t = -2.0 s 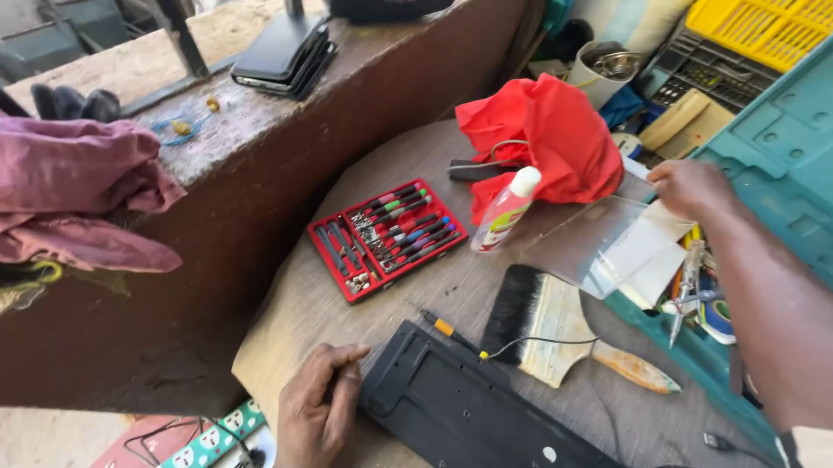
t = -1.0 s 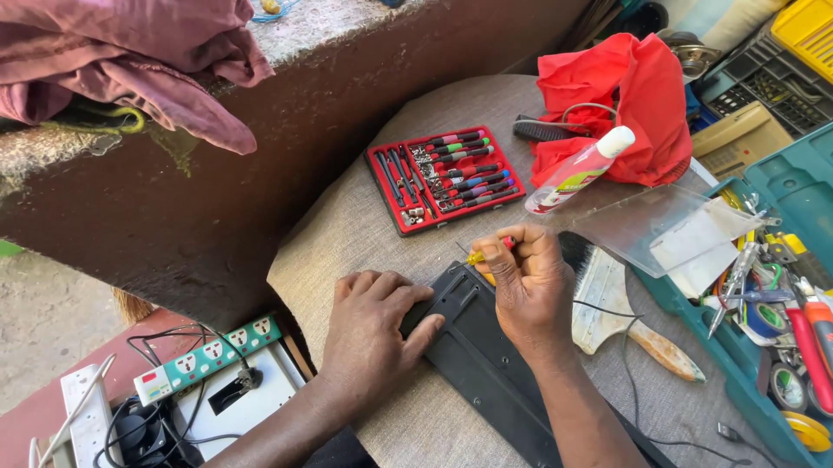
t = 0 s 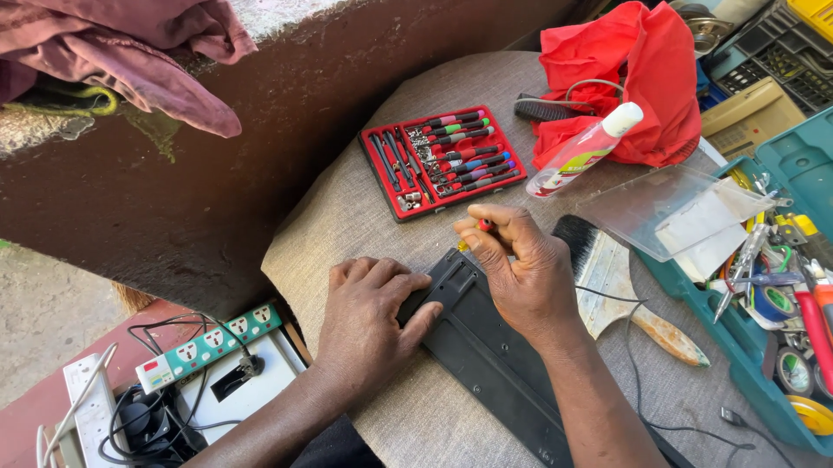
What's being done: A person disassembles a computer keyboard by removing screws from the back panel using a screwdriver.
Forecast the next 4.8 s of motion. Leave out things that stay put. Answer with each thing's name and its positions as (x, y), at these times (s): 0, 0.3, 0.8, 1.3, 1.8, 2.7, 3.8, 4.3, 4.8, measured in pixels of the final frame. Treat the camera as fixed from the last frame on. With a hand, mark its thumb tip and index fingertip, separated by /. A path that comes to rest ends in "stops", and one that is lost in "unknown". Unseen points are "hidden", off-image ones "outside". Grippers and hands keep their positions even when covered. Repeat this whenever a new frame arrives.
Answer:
small yellow screwdriver with red cap: (470, 239) (472, 238) (475, 231) (471, 228) (470, 236) (486, 233) (575, 252) (672, 289) (658, 291)
left hand: (442, 307)/(430, 284) (441, 307)/(430, 284) (441, 305)/(429, 283) (441, 305)/(430, 283) (440, 305)/(431, 281) (442, 305)/(433, 282) (451, 259)/(452, 257) (457, 256)/(443, 255) (473, 250)/(445, 249)
right hand: (472, 235)/(475, 212) (477, 227)/(474, 210) (466, 230)/(469, 196) (463, 235)/(465, 195) (462, 239)/(462, 192) (483, 236)/(474, 195) (578, 261)/(576, 231) (677, 291)/(681, 272) (664, 292)/(661, 272)

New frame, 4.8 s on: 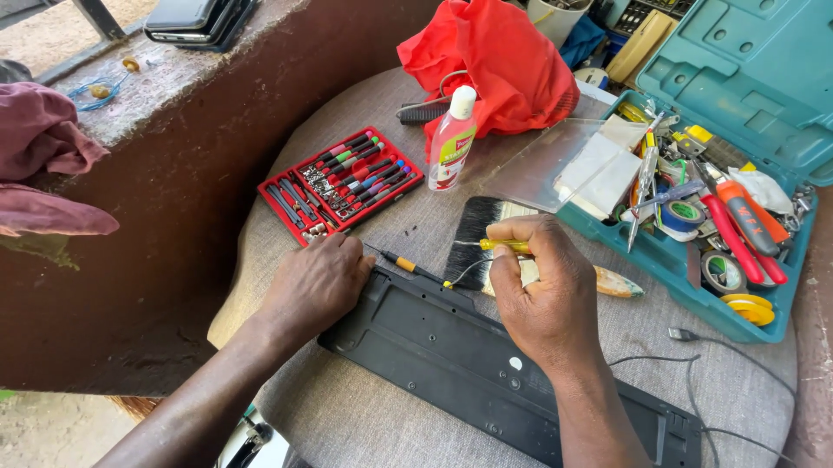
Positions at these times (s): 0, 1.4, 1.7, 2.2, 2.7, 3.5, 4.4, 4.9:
small yellow screwdriver with red cap: (501, 246) (490, 255) (425, 285) (337, 319) (331, 320) (329, 319) (305, 321) (279, 342)
left hand: (370, 260)/(351, 267) (367, 240)/(374, 233) (336, 363)/(324, 310) (342, 367)/(316, 321) stops
right hand: (509, 244)/(496, 228) (489, 250)/(507, 219) (426, 277)/(432, 265) (320, 330)/(329, 312) (312, 332)/(322, 318) (309, 332)/(319, 321) (295, 336)/(277, 297) (284, 346)/(260, 322)

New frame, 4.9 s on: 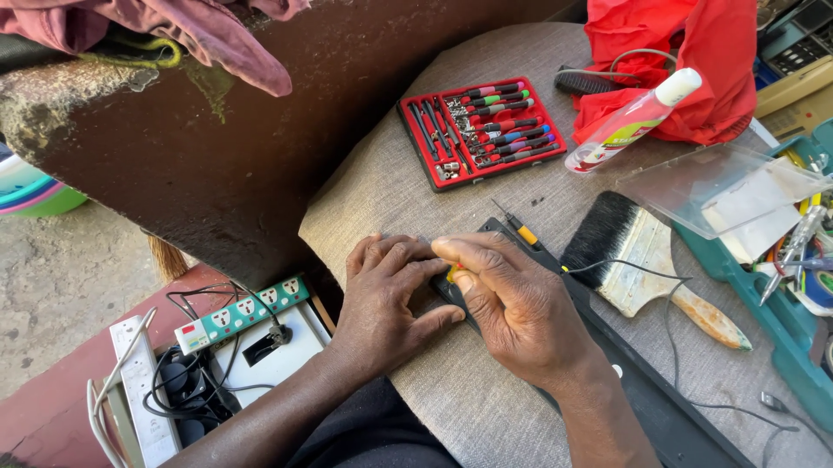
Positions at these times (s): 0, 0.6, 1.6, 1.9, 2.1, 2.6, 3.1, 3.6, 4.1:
small yellow screwdriver with red cap: (454, 272) (457, 274) (459, 271) (467, 263) (473, 262) (477, 275) (488, 278) (495, 279) (601, 295)
left hand: (465, 314)/(450, 262) (466, 315)/(449, 261) (467, 315)/(448, 264) (468, 314)/(450, 264) (461, 303)/(452, 264) (449, 301)/(453, 267) (451, 297)/(454, 282) (453, 294)/(457, 282) (454, 280)/(434, 284)
right hand: (460, 278)/(438, 245) (463, 269)/(448, 238) (470, 271)/(446, 241) (466, 264)/(457, 237) (474, 266)/(462, 230) (467, 282)/(456, 258) (493, 265)/(477, 240) (508, 274)/(478, 257) (588, 279)/(604, 253)

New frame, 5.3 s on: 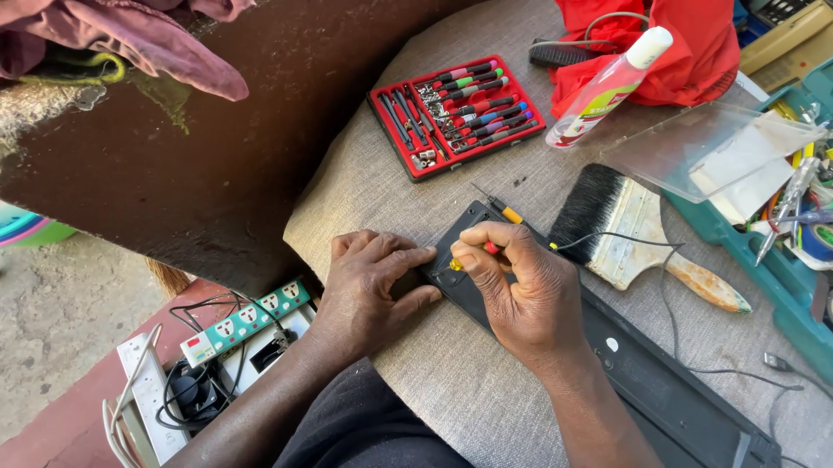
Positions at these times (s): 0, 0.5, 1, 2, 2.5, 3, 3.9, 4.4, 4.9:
small yellow screwdriver with red cap: (466, 260) (455, 258) (443, 260) (453, 256) (451, 255) (561, 317) (552, 332) (542, 330) (531, 331)
right hand: (466, 250)/(466, 237) (448, 247)/(451, 231) (442, 268)/(422, 217) (463, 261)/(437, 222) (452, 262)/(436, 224) (556, 313)/(576, 280) (547, 330)/(562, 317) (524, 334)/(536, 310) (527, 342)/(537, 319)

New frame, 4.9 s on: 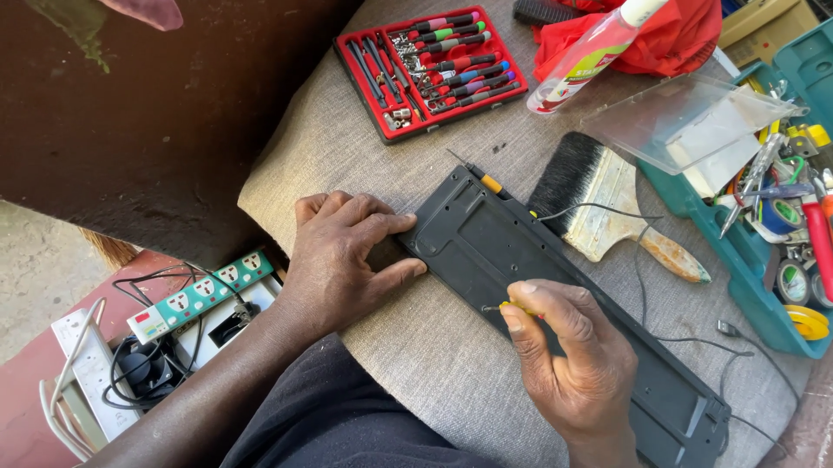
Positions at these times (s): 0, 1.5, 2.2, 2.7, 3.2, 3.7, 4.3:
small yellow screwdriver with red cap: (513, 307) (522, 311) (535, 307) (545, 307) (546, 302) (542, 314) (596, 340)
left hand: (428, 271)/(415, 221) (428, 270)/(414, 224) (441, 278)/(431, 232) (494, 312)/(496, 298) (494, 314)/(495, 302) (502, 320)/(497, 309) (491, 315)/(486, 305)
right hand: (507, 317)/(520, 294) (530, 322)/(536, 274) (533, 314)/(540, 275) (544, 311)/(547, 273) (564, 312)/(542, 269) (536, 328)/(532, 290) (593, 351)/(605, 326)

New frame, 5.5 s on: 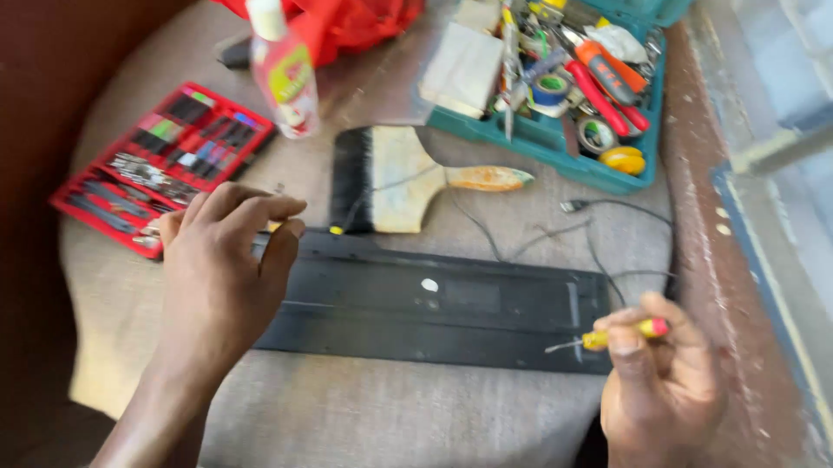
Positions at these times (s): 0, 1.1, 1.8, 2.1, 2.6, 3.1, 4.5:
small yellow screwdriver with red cap: (607, 338) (572, 365) (564, 365) (559, 368) (568, 360) (571, 365) (556, 375)
left hand: (301, 227)/(308, 213) (489, 445)/(505, 412) (492, 445)/(502, 415) (494, 444)/(501, 418) (495, 443)/(497, 422) (494, 446)/(499, 421) (488, 443)/(504, 408)
right hand: (614, 337)/(643, 302) (573, 358)/(597, 349) (567, 363)/(578, 344) (555, 365)/(575, 353) (570, 359)/(592, 343) (579, 361)/(599, 350) (563, 381)/(573, 351)

